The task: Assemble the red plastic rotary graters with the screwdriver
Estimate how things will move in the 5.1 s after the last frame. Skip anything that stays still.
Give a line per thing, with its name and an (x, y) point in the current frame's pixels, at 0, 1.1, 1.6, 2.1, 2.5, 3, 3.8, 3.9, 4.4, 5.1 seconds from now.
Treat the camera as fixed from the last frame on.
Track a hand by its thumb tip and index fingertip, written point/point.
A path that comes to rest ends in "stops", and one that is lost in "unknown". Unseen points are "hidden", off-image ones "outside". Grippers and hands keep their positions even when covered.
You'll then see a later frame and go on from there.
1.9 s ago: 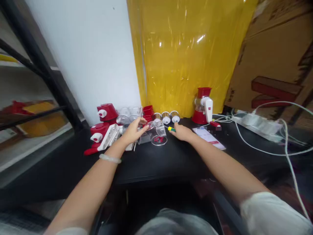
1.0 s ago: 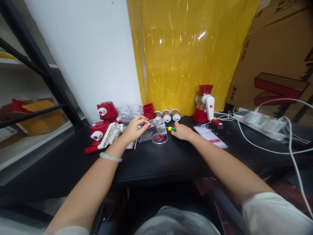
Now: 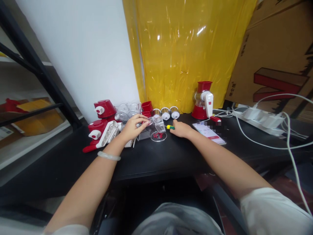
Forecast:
green and yellow screwdriver: (169, 127) (169, 127) (169, 127) (169, 127) (176, 109) (183, 107) (180, 111) (180, 111) stops
clear plastic grater housing: (156, 127) (156, 127) (156, 127) (156, 127) (156, 126) (156, 125) (155, 120) stops
left hand: (149, 123)/(149, 123) (149, 123)/(150, 123) (149, 124)/(150, 122) (150, 123)/(150, 121) (150, 124)/(148, 115) (154, 133)/(150, 116) (153, 129)/(148, 110) stops
right hand: (170, 130)/(173, 126) (170, 130)/(173, 126) (170, 130)/(173, 127) (170, 130)/(173, 127) (177, 108)/(180, 111) (189, 100)/(194, 107) (187, 103)/(194, 108) (187, 103)/(193, 108) (185, 104)/(191, 108) (184, 103)/(190, 106)

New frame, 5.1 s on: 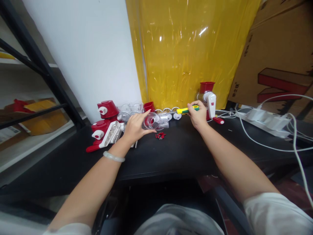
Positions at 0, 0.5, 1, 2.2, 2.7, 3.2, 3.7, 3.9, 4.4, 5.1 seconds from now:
clear plastic grater housing: (156, 121) (153, 118) (154, 120) (158, 127) stops
left hand: (156, 132)/(151, 111) (153, 126)/(148, 112) (154, 131)/(149, 111) (156, 132)/(150, 117) stops
right hand: (186, 104)/(191, 106) (194, 99)/(192, 107) (186, 102)/(190, 109) (181, 108)/(185, 110) (183, 106)/(185, 112) (183, 108)/(184, 111) (182, 108)/(184, 110) stops

